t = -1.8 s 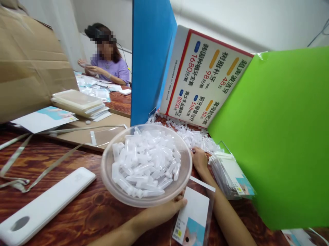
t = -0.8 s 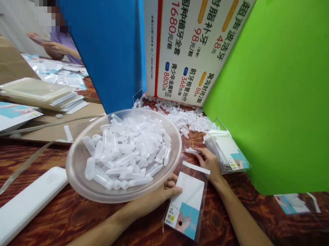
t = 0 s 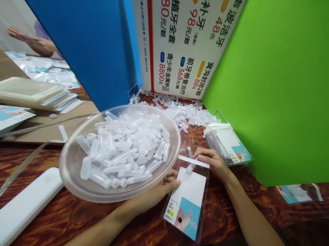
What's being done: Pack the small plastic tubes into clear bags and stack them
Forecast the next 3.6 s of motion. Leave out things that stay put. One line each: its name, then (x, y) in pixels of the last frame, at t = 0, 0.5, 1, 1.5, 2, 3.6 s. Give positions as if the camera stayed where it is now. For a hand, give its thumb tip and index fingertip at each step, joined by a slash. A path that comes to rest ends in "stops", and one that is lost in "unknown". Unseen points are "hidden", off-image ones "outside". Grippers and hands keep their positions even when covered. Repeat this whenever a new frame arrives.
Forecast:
clear bag with white and teal card: (187, 198) (182, 209) (184, 197) (182, 202) (182, 205) hidden
small translucent plastic tube: (190, 152) (190, 152) (188, 167) hidden hidden hidden
left hand: (183, 182)/(182, 181) (183, 179)/(180, 181) (177, 169)/(180, 176) (179, 177)/(184, 181) (178, 178)/(182, 165) unknown
right hand: (198, 155)/(193, 159) (186, 177)/(189, 178) (193, 162)/(191, 160) (186, 163)/(189, 167) (142, 162)/(140, 160) (201, 141)/(194, 146)

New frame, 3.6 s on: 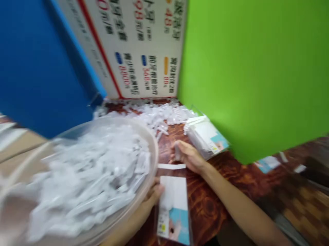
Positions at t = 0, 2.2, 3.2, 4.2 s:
clear bag with white and teal card: (208, 135) (208, 135) (171, 199) (162, 222)
right hand: (178, 144)/(173, 150) (276, 175)/(266, 166) (164, 136)/(162, 131) (174, 171)/(173, 164)

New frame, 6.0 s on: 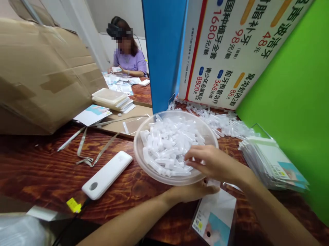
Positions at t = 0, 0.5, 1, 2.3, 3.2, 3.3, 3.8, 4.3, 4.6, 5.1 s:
clear bag with white and teal card: (278, 163) (278, 163) (278, 163) (278, 163) (278, 163) (278, 163) (280, 161) (223, 191) (222, 190) (223, 195)
right hand: (190, 163)/(190, 165) (193, 153)/(189, 141) (232, 162)/(231, 162) (241, 185)/(229, 193) outside outside (293, 188)/(285, 183) (233, 149)/(229, 149) (218, 134)/(218, 135) (229, 161)/(223, 150)

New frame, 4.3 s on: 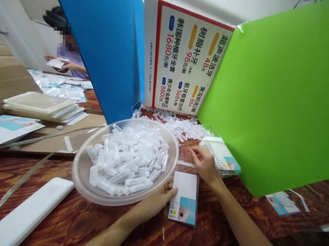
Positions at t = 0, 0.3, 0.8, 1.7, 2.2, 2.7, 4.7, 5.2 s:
clear bag with white and teal card: (184, 195) (183, 194) (183, 199) (182, 209) (178, 217) (178, 204) (181, 205) (180, 202)
small translucent plastic tube: hidden hidden (183, 158) (183, 177) hidden hidden hidden hidden
left hand: (182, 187)/(185, 184) (179, 188)/(183, 184) (180, 191)/(180, 188) (181, 198)/(180, 193) (182, 198)/(176, 200) (178, 185)/(174, 190) (181, 198)/(183, 181) unknown
right hand: (189, 152)/(186, 152) (180, 139)/(180, 140) (187, 164)/(183, 154) (183, 168)/(183, 164) (183, 176)/(179, 177) (186, 168)/(184, 169) (189, 167)/(189, 162) unknown

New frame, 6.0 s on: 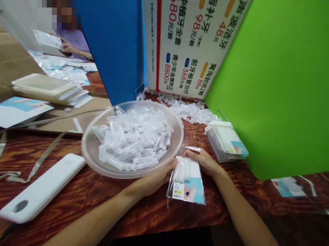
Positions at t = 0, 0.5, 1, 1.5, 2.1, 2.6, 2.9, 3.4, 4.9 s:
clear bag with white and teal card: (187, 178) (277, 228) hidden hidden hidden hidden hidden hidden hidden
clear bag with white and teal card: (229, 139) (229, 139) (229, 139) (219, 156) (189, 183) (187, 183) (187, 185) (197, 173) (189, 177)
small translucent plastic tube: hidden hidden hidden hidden hidden (195, 153) (191, 161) hidden hidden
left hand: (180, 160)/(186, 159) (181, 165)/(186, 170) (185, 168)/(186, 175) (182, 167)/(187, 172) (182, 180)/(178, 174) (182, 173)/(178, 171) (183, 169)/(183, 171) (184, 172)/(187, 167) (181, 175)/(181, 162)
right hand: (185, 150)/(183, 157) (298, 210)/(291, 207) outside/(326, 185) (221, 175)/(212, 170) (181, 123)/(182, 125) (195, 151)/(192, 146) (194, 152)/(188, 149) (187, 130)/(185, 128) (186, 154)/(188, 152)

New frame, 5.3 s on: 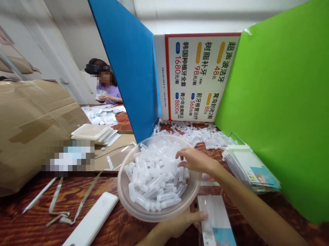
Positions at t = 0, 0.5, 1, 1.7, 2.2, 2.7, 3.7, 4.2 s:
clear bag with white and teal card: (215, 219) (218, 230) (216, 231) (217, 222) outside hidden hidden hidden
clear bag with white and teal card: (253, 167) (253, 167) (253, 167) (253, 167) (253, 167) (253, 167) (212, 217) (213, 220)
small translucent plastic tube: hidden (211, 161) (219, 197) hidden hidden hidden hidden hidden
left hand: (210, 216)/(210, 199) (207, 222)/(209, 198) (209, 209)/(208, 200) (208, 206)/(204, 198) (206, 203)/(211, 194) (209, 206)/(213, 203) (210, 213)/(213, 207) (204, 208)/(211, 212)
right hand: (181, 166)/(176, 162) (216, 158)/(212, 157) (220, 187)/(216, 189) (219, 176)/(211, 195) outside unknown

